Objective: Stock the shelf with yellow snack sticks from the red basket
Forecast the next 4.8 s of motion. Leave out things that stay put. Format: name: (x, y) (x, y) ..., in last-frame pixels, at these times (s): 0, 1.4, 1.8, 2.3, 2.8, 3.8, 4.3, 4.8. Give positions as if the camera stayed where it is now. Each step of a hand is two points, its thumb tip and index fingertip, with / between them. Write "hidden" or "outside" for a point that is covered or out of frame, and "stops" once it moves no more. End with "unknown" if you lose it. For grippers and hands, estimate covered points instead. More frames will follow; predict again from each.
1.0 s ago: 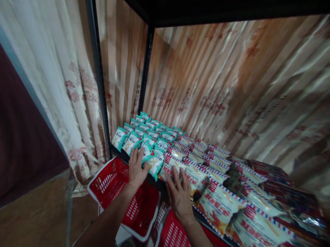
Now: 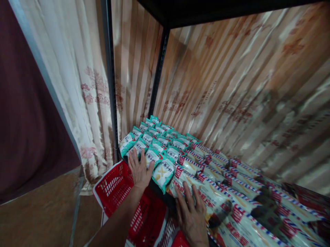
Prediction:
left hand: (151, 161)/(143, 150) (154, 159)/(149, 151) (151, 160)/(148, 149) (152, 159)/(146, 151) (147, 159)/(142, 150) (134, 153)/(129, 147) (137, 152)/(134, 145) (139, 151)/(135, 144)

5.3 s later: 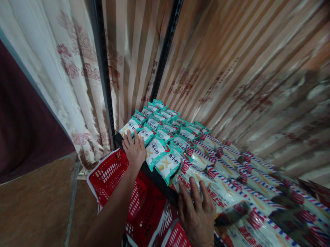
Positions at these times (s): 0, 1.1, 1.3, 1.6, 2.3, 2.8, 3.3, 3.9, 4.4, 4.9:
white snack bag with striped edges: (263, 233) (263, 233) (263, 233) (263, 233) (263, 233) (263, 233) outside outside outside outside
right hand: (182, 196)/(181, 183) (182, 197)/(180, 183) (183, 198)/(182, 184) (187, 200)/(190, 186) (205, 221)/(213, 204) (208, 224)/(214, 204) outside outside outside outside

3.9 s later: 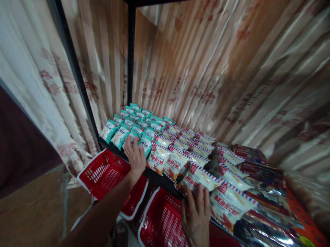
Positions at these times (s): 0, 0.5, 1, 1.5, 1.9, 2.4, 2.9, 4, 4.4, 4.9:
left hand: (141, 147)/(137, 138) (133, 144)/(132, 138) (135, 144)/(131, 138) (137, 143)/(135, 135) (138, 143)/(135, 134) (137, 144)/(135, 135) (190, 189)/(197, 184) (207, 202)/(220, 196) (211, 213)/(225, 205) (208, 212)/(224, 208)
right hand: (185, 201)/(190, 188) (185, 200)/(189, 187) (186, 200)/(189, 187) (186, 198)/(188, 185) (186, 198)/(188, 185) (187, 200)/(188, 187) (194, 210)/(197, 193) (220, 224)/(225, 208) (224, 225)/(229, 208) (255, 226)/(256, 204)

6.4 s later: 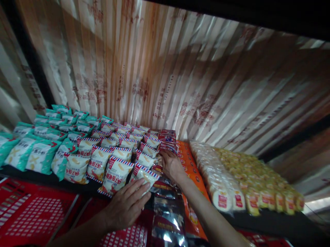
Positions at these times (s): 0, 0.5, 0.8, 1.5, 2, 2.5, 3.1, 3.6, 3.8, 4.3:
left hand: (139, 202)/(150, 195) (166, 187)/(171, 166) (171, 181)/(169, 158) (175, 181)/(170, 165) (179, 184)/(172, 167) (174, 173)/(172, 165) (138, 143)/(143, 143) (139, 146)/(145, 144) (138, 144)/(143, 144) (135, 144)/(139, 145)
right hand: (163, 159)/(159, 153) (165, 160)/(162, 155) (166, 159)/(163, 156) (163, 144)/(163, 139) (161, 147)/(163, 140) stops

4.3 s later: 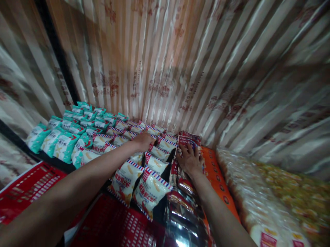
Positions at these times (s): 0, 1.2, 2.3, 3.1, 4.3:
left hand: (148, 145)/(152, 147) (149, 152)/(149, 156) (165, 142)/(171, 141) (176, 147)/(176, 149) unknown

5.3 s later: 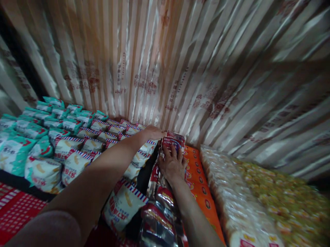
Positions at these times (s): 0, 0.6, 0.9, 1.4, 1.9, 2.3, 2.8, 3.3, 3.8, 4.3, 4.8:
white snack bag with striped edges: (124, 206) (127, 201) (128, 196) (125, 192) (124, 189) (123, 192) (122, 194) (120, 201) stops
white snack bag with striped edges: (93, 190) (93, 190) (93, 190) (93, 190) (93, 190) (93, 190) (93, 190) (90, 187) (103, 185) (102, 186) (99, 183)
left hand: (166, 134)/(163, 137) (126, 237)/(133, 230) (126, 235)/(132, 223) (125, 218)/(129, 205) (125, 213)/(129, 199) (123, 219)/(131, 205) (124, 221)/(132, 205) (95, 217)/(97, 196) (108, 213)/(107, 192) (107, 213)/(110, 193) (106, 208)/(110, 190)

